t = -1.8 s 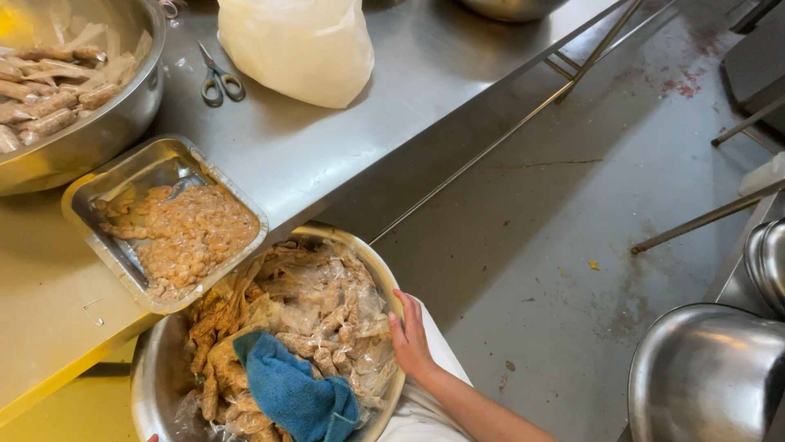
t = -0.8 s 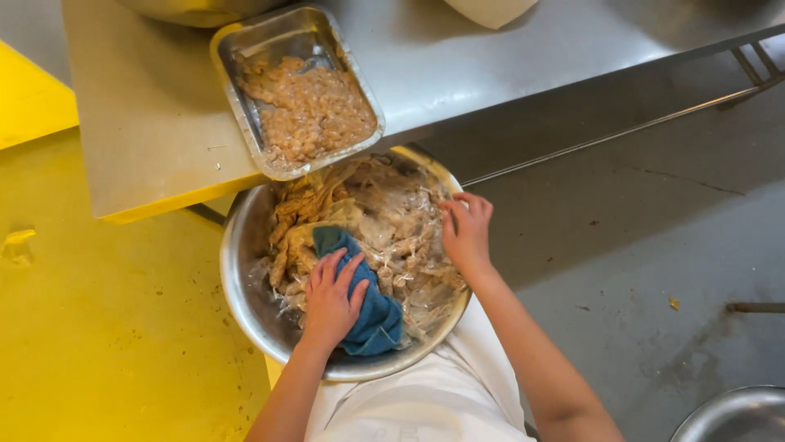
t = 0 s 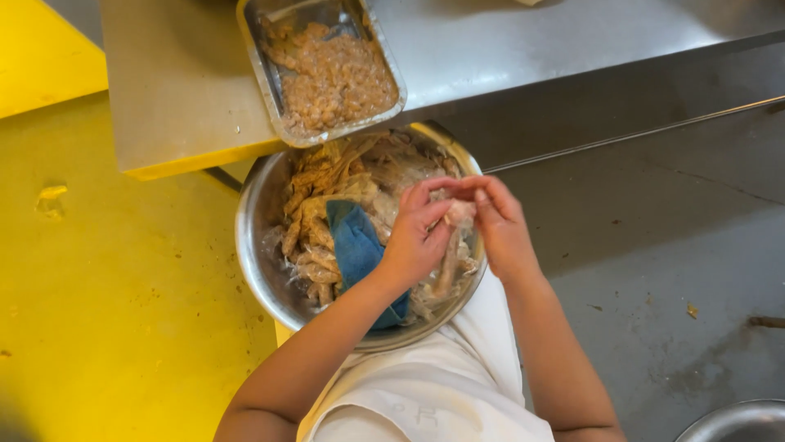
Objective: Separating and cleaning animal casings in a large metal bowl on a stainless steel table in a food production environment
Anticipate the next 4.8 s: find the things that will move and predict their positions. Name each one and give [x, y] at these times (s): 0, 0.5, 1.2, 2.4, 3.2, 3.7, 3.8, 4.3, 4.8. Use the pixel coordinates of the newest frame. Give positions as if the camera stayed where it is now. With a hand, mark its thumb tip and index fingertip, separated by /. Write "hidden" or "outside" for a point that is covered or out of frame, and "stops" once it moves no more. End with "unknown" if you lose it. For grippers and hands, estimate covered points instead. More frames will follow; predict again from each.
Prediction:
blue cloth: [362, 255] [362, 255] [362, 255] [362, 255] [362, 255] [362, 255] [362, 255] [362, 255] [372, 280]
small stuffed sausage casing: [454, 239] [405, 261] [418, 255] [379, 248] [390, 258] [390, 258] [390, 256] [387, 267] [401, 251]
left hand: [458, 214]/[468, 213] [374, 182]/[388, 206] [416, 269]/[408, 260] [366, 225]/[375, 235] [382, 260]/[381, 255] [387, 262]/[386, 259] [388, 264]/[386, 259] [379, 249]/[387, 246] [364, 234]/[361, 231]
right hand: [475, 193]/[455, 185] [408, 249]/[397, 258] [420, 261]/[418, 269] [395, 224]/[392, 228] [395, 257]/[396, 245] [397, 257]/[395, 240] [393, 260]/[392, 245] [390, 259]/[379, 257] [406, 242]/[398, 243]

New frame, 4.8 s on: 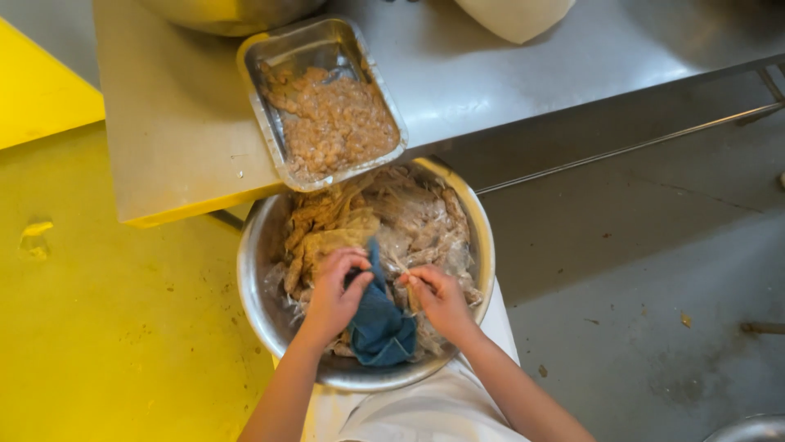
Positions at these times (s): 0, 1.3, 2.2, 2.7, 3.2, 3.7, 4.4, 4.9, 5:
blue cloth: [379, 317] [346, 312] [348, 309] [330, 293] stops
small stuffed sausage casing: hidden hidden hidden [320, 220] [292, 274] [304, 287] [383, 278] [478, 250] [454, 243]
left hand: [369, 270]/[366, 268] [378, 254]/[378, 238] [351, 278]/[357, 270] [317, 223]/[318, 218] [236, 209]/[256, 229] [236, 223]/[255, 234] [382, 277]/[381, 266] [318, 174]/[339, 135] [314, 194]/[320, 140]
right hand: [410, 276]/[402, 277] [439, 212]/[434, 204] [358, 197]/[350, 191] [340, 204]/[323, 198] [288, 245]/[289, 262] [300, 274]/[290, 283] [387, 287]/[384, 292] [478, 244]/[466, 257] [454, 253]/[445, 254]

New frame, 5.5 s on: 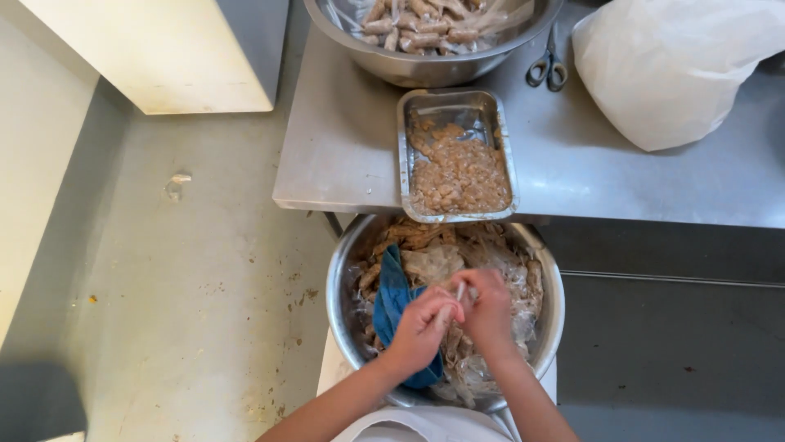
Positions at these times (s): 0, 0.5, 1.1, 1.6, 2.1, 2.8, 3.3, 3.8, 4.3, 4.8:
blue cloth: [395, 312] [395, 312] [395, 312] [395, 312] [395, 312] [395, 312] [395, 312] [433, 318] [426, 323] [414, 339]
small stuffed sausage casing: [448, 312] [433, 321] [458, 296] [456, 303] [471, 317] [446, 332] [449, 320] [461, 318] [435, 324] hidden
left hand: [456, 305]/[464, 318] [409, 242]/[409, 237] [390, 226]/[399, 223] [376, 184]/[379, 174] [468, 317]/[476, 310] [443, 336]/[443, 329] [445, 315]/[447, 312] [443, 315]/[440, 289] [434, 306]/[436, 311] [447, 296]/[458, 283]
right hand: [458, 283]/[453, 286] [446, 309]/[444, 307] [481, 283]/[479, 285] [479, 294]/[476, 293] [472, 313]/[471, 310] [447, 331]/[454, 325] [448, 326]/[440, 320] [456, 319]/[452, 317] [436, 328]/[430, 333] [507, 282]/[509, 258]

